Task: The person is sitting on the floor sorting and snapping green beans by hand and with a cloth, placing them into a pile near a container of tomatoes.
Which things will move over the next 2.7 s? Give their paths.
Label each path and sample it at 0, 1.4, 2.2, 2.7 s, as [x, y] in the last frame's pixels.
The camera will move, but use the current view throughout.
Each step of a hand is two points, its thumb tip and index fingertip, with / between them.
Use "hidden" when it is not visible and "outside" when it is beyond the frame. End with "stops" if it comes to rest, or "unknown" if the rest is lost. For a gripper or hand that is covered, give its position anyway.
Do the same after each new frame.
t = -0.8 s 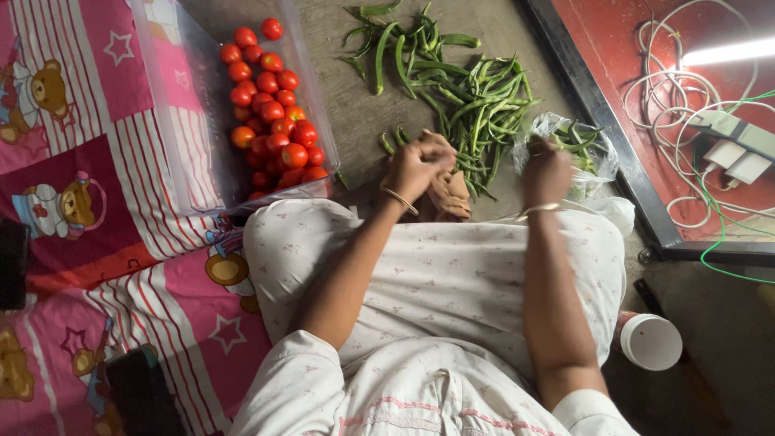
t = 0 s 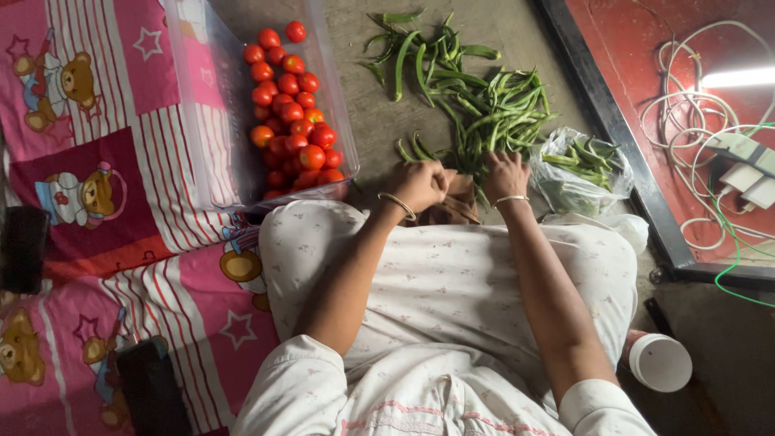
green bean: [482, 196] [458, 192] [454, 177] hidden
left hand: [444, 185]/[440, 188] [406, 189]/[408, 175] [423, 165]/[419, 169] [434, 146]/[430, 145]
right hand: [486, 174]/[485, 154] [464, 193]/[471, 183] [462, 186]/[458, 182] [426, 116]/[416, 91]

